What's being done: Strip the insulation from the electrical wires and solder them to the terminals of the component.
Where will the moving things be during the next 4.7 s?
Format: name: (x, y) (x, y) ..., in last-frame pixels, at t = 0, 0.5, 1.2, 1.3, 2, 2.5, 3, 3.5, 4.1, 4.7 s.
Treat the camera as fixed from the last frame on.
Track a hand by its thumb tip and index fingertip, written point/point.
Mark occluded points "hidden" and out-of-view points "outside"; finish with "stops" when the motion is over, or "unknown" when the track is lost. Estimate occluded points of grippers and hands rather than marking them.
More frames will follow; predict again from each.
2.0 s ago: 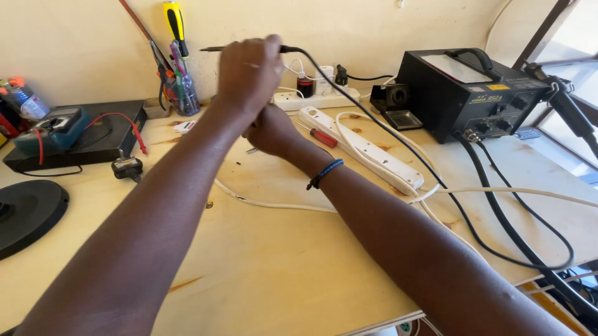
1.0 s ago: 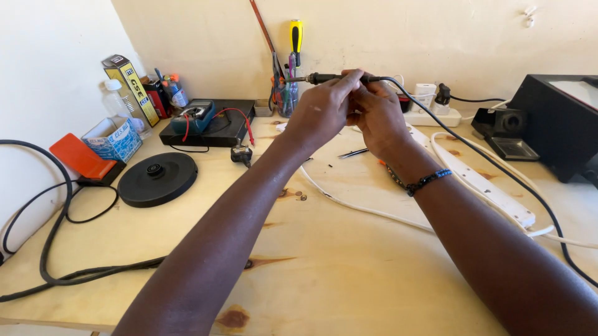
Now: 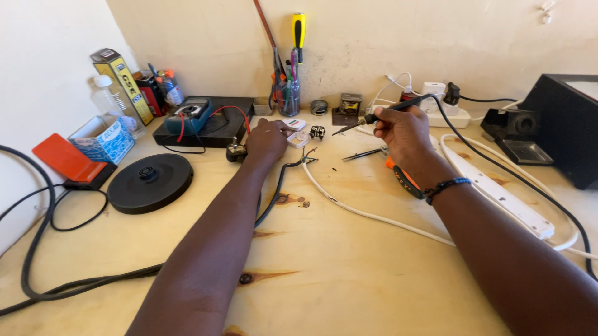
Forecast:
black soldering iron: (378, 116) (372, 123) (370, 126) (369, 126) (370, 124) (358, 102) (350, 92) (341, 103) (339, 106) (337, 106)
thin coil of solder wire: hidden hidden (276, 115) (283, 120) (312, 149) (293, 147) (289, 144) (286, 144) stops
left hand: (286, 132)/(288, 132) (286, 132)/(288, 132) (271, 120)/(279, 111) (275, 127)/(282, 120) (322, 148)/(318, 147) (304, 149)/(298, 148) (304, 143)/(295, 147) stops
right hand: (375, 109)/(386, 108) (369, 114)/(377, 115) (366, 116)/(374, 118) (365, 116)/(373, 117) (359, 120)/(373, 117) (351, 96)/(370, 93) (336, 90)/(351, 88) (330, 101)/(341, 95) (326, 104)/(338, 98) (324, 104)/(338, 100)

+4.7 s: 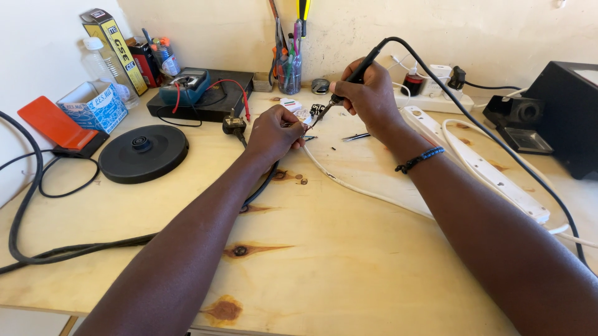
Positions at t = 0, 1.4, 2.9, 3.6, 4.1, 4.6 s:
black soldering iron: (344, 89) (392, 61) (384, 75) (385, 77) (381, 70) (366, 86)
right hand: (331, 85)/(345, 81) (381, 55)/(398, 57) (371, 74)/(375, 78) (375, 73)/(379, 78) (366, 61)/(379, 68) (354, 81)/(360, 83)

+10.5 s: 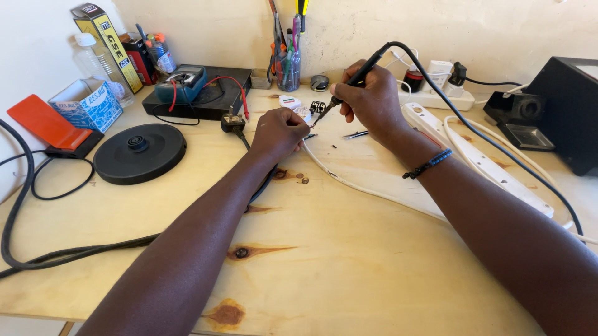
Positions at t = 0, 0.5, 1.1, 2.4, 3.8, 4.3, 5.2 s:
black soldering iron: (346, 89) (345, 89) (348, 87) (355, 87) (356, 88) (367, 88) (372, 89)
right hand: (332, 89)/(344, 88) (332, 90)/(344, 90) (336, 82)/(347, 86) (345, 77)/(355, 84) (347, 82)/(350, 83) (363, 73)/(375, 81) (372, 76)/(375, 83)

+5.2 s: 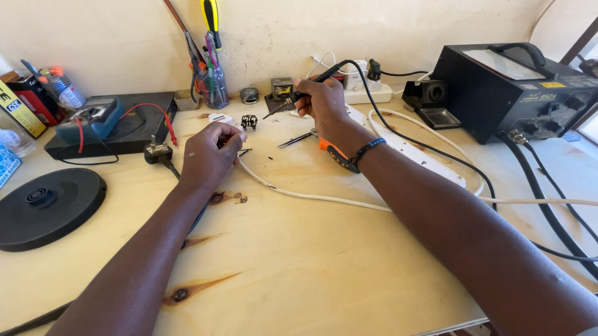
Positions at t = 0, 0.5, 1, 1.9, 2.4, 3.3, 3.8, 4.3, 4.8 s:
black soldering iron: (300, 92) (301, 93) (299, 95) (300, 94) (273, 101) (272, 102) (276, 104) (281, 117) (245, 105)
thin coil of solder wire: (225, 140) (235, 146) (257, 160) (250, 167) (247, 173) stops
left hand: (239, 137)/(240, 136) (250, 145)/(247, 143) (266, 162)/(263, 158) (258, 143)/(255, 143) (259, 130)/(249, 122) (264, 133)/(245, 116) (256, 125)/(247, 118) (396, 117)/(395, 115) (531, 117)/(524, 122)
right hand: (297, 80)/(302, 86) (295, 82)/(300, 88) (295, 83)/(298, 90) (293, 84)/(300, 86) (267, 90)/(270, 89) (267, 91)/(271, 90) (271, 91)/(276, 91) (284, 97)/(285, 97) (245, 89)/(247, 92)

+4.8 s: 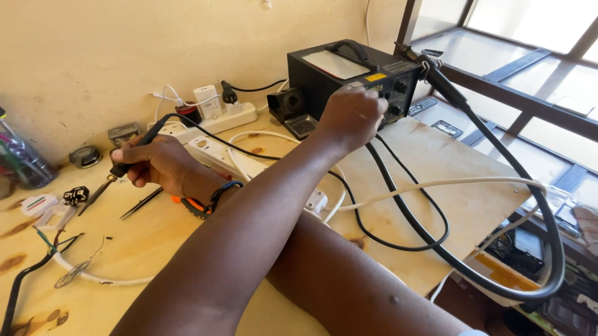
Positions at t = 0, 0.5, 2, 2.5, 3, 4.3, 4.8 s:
black soldering iron: (121, 168) (122, 178) (129, 180) (129, 179) (138, 176) stops
left hand: (379, 112)/(377, 117) (379, 126)/(379, 127) (361, 123)/(376, 126) (374, 129)/(378, 129) (375, 126)/(381, 126) stops
right hand: (114, 153)/(120, 154) (112, 169)/(117, 172) (121, 169)/(126, 169) (122, 168)/(125, 168) (131, 166)/(134, 165) (133, 165)/(137, 163) (134, 166)/(139, 163)

